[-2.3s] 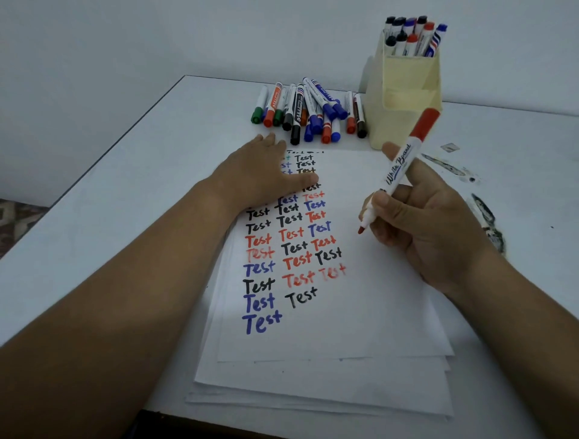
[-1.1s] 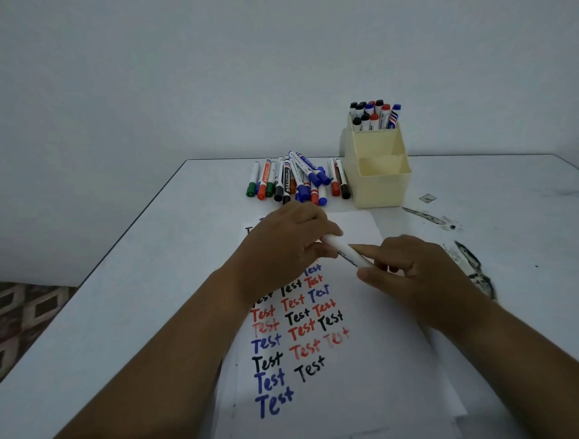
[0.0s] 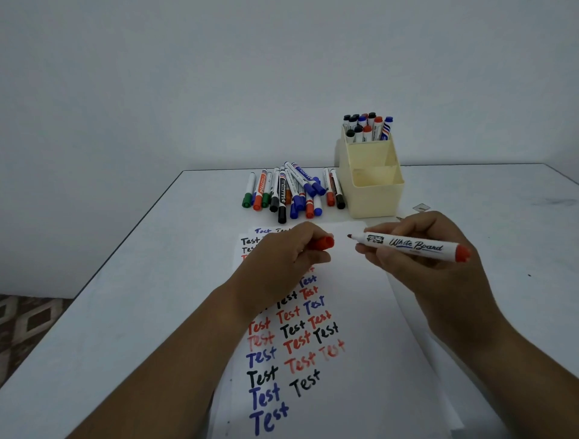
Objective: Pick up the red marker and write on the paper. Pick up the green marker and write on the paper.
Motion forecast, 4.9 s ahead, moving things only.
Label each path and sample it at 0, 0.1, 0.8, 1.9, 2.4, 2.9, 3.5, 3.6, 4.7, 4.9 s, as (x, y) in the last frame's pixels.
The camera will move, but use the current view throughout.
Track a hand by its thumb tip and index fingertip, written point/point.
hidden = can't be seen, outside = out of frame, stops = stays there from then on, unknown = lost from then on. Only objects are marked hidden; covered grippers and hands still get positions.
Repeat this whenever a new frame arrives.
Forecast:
red-capped white WhiteBoard marker: (412, 245) (405, 249) (384, 259) (388, 237) (382, 123) (360, 140) (385, 155) stops
red marker cap: (322, 243) (324, 245) (333, 253) (345, 236) (364, 147) hidden hidden hidden hidden hidden
green-capped white marker: (250, 189) (250, 189) (250, 189) (250, 189) (250, 189) (250, 189) (250, 189) (250, 189) (225, 189) (228, 185)
green marker cap: (247, 200) (247, 200) (247, 200) (247, 200) (247, 200) (247, 200) (247, 200) (247, 200) (227, 209) (223, 211)
left hand: (321, 251)/(326, 236) (323, 252)/(328, 237) (331, 251)/(339, 247) (288, 236)/(266, 224) (292, 237)/(266, 222) (292, 237)/(266, 221) (278, 231)/(265, 221) (271, 223)/(259, 215) (214, 194)/(215, 199) (214, 203)/(227, 203)
right hand: (384, 252)/(390, 240) (379, 257)/(385, 243) (363, 263)/(372, 262) (373, 244)/(383, 219) (384, 114)/(395, 96) (356, 150)/(367, 114) (294, 282)/(310, 229) stops

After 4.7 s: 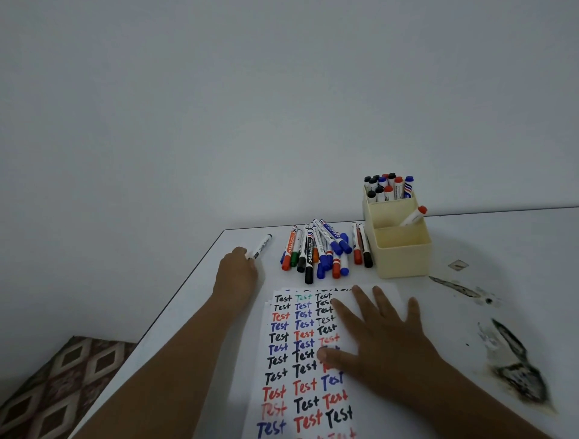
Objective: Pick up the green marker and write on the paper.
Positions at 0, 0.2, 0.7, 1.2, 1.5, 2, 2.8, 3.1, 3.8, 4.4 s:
green-capped white marker: (258, 249) (260, 247) (307, 260) (350, 290) (354, 290) (382, 294) (362, 305) (361, 305) (386, 294) (395, 351)
green marker cap: (258, 270) (254, 272) (270, 284) (289, 299) (304, 310) (315, 292) (330, 309) (331, 308) (356, 289) (452, 344)
left hand: (246, 257)/(248, 260) (245, 266)/(257, 266) (294, 275)/(312, 282) (330, 298)/(342, 292) (333, 302)/(334, 280) (315, 298)/(321, 274) (332, 312)/(338, 289) (333, 311)/(338, 292) (322, 311)/(315, 274) (328, 322)/(313, 274)
right hand: (320, 351)/(334, 294) (320, 351)/(334, 294) (320, 345)/(339, 290) (355, 285)/(344, 270) (367, 284)/(349, 280) (353, 295)/(356, 267) (360, 319)/(359, 300) (357, 322)/(358, 301) (357, 305)/(372, 289) (347, 386)/(352, 355)

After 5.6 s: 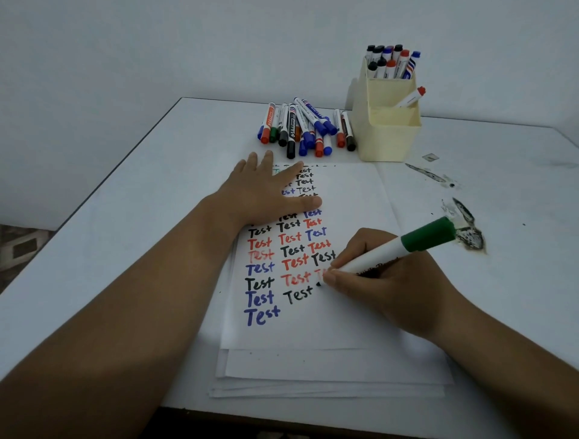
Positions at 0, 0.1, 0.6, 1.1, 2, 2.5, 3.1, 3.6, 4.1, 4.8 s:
green-capped white marker: (380, 256) (384, 253) (386, 253) (396, 248) (393, 246) (394, 217) (359, 180) (362, 199) (372, 183) (382, 165)
green marker cap: (429, 234) (432, 232) (431, 224) (444, 221) (431, 210) (439, 183) (332, 146) (314, 154) (299, 161) (314, 176)
left hand: (317, 202)/(300, 160) (318, 201)/(301, 159) (318, 202)/(301, 160) (316, 201)/(300, 159) (317, 201)/(300, 160) (318, 201)/(300, 161) (325, 182)/(337, 127) (331, 193)/(338, 189) (314, 174)/(324, 132) (314, 186)/(323, 163)
right hand: (324, 276)/(337, 276) (328, 274)/(342, 274) (328, 276)/(340, 278) (338, 265)/(349, 271) (342, 266)/(356, 278) (348, 242)/(367, 204) (353, 193)/(332, 190) (352, 205)/(334, 209) (358, 190)/(345, 187) (378, 181)/(371, 167)

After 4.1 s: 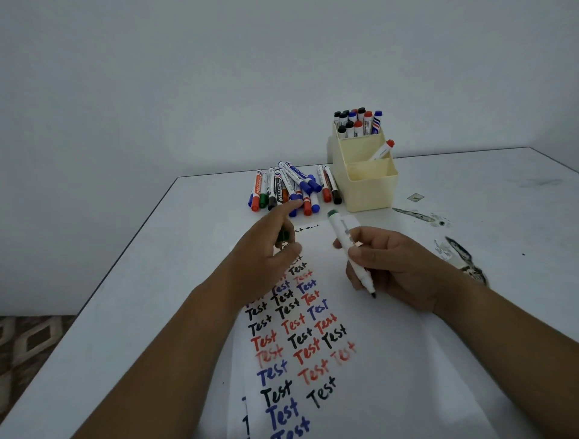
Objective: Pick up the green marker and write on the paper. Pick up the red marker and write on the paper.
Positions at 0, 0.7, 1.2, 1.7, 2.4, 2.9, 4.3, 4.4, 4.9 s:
green-capped white marker: (352, 253) (359, 234) (358, 236) (351, 252) (364, 228) (436, 226) (447, 234) stops
green marker cap: (283, 235) (301, 244) (303, 244) (314, 245) (335, 210) (422, 211) (431, 209) stops
left hand: (302, 240)/(305, 200) (304, 249)/(311, 225) (306, 249)/(314, 228) (313, 242)/(322, 232) (315, 254)/(286, 209) (315, 260)/(283, 217) (266, 208)/(246, 186) (266, 205)/(250, 184) (242, 199)/(243, 206)
right hand: (345, 253)/(334, 248) (363, 240)/(354, 226) (360, 240)/(352, 229) (342, 260)/(344, 247) (365, 233)/(357, 209) (438, 226)/(441, 233) (319, 289)/(320, 236) stops

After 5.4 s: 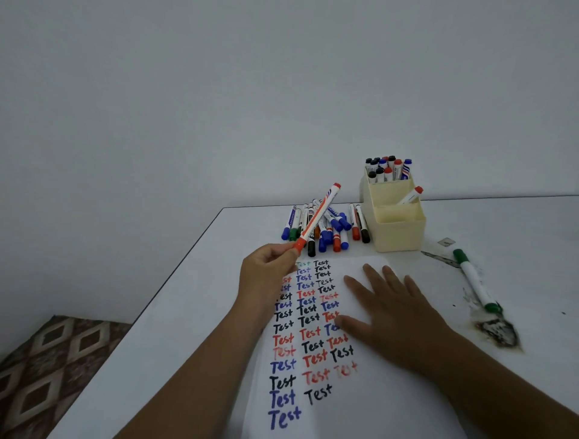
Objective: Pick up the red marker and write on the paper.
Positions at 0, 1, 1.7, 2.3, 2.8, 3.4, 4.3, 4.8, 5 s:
red marker with striped barrel: (318, 216) (360, 267) (387, 256) (367, 271) (367, 275) (362, 283) (363, 277) (390, 320) (403, 340)
red marker cap: (299, 245) hidden (300, 260) (320, 272) (325, 278) (332, 283) (385, 274) (438, 307) (455, 325)
left hand: (296, 248)/(297, 247) (337, 275)/(339, 270) (309, 262)/(307, 232) (334, 276)/(333, 248) (333, 281)/(336, 254) (333, 280)/(342, 264) (308, 273)/(298, 247) (314, 285)/(291, 252) (313, 285)/(292, 254)
right hand: (336, 316)/(346, 269) (363, 269)/(355, 258) (394, 243)/(379, 248) (356, 280)/(361, 259) (359, 281)/(359, 267) (361, 289)/(358, 280) (342, 288)/(369, 271) (343, 345)/(348, 332) (345, 360)/(350, 355)

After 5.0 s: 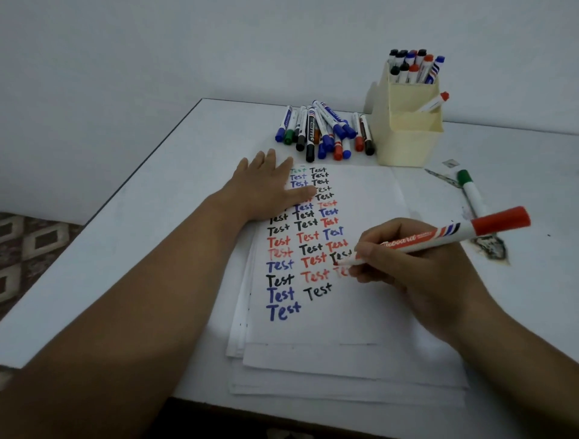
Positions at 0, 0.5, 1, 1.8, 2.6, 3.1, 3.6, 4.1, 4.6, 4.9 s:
red marker with striped barrel: (423, 239) (420, 246) (417, 247) (424, 251) (431, 245) (432, 237) (399, 171) (353, 182) (350, 198) (348, 198)
red marker cap: (500, 221) (484, 214) (477, 220) (480, 224) (489, 218) (487, 204) (450, 133) (332, 131) hidden hidden
paper sheet with Test written on it: (341, 250) (341, 250) (341, 250) (341, 250) (341, 250) (341, 250) (341, 250) (345, 252) (353, 260) (357, 262)
left hand: (312, 190)/(288, 157) (315, 193)/(292, 158) (316, 193)/(292, 158) (315, 195)/(291, 158) (315, 194)/(291, 159) (316, 194)/(292, 158) (319, 194)/(292, 152) (330, 182)/(345, 137) (326, 181)/(325, 179) (328, 182)/(325, 153)
right hand: (361, 253)/(363, 250) (349, 263)/(368, 270) (345, 264)/(363, 272) (350, 270)/(371, 280) (364, 262)/(387, 272) (368, 259)/(388, 266) (356, 190)/(377, 164) (351, 190)/(345, 163) (351, 200)/(333, 189) (350, 200)/(333, 187)

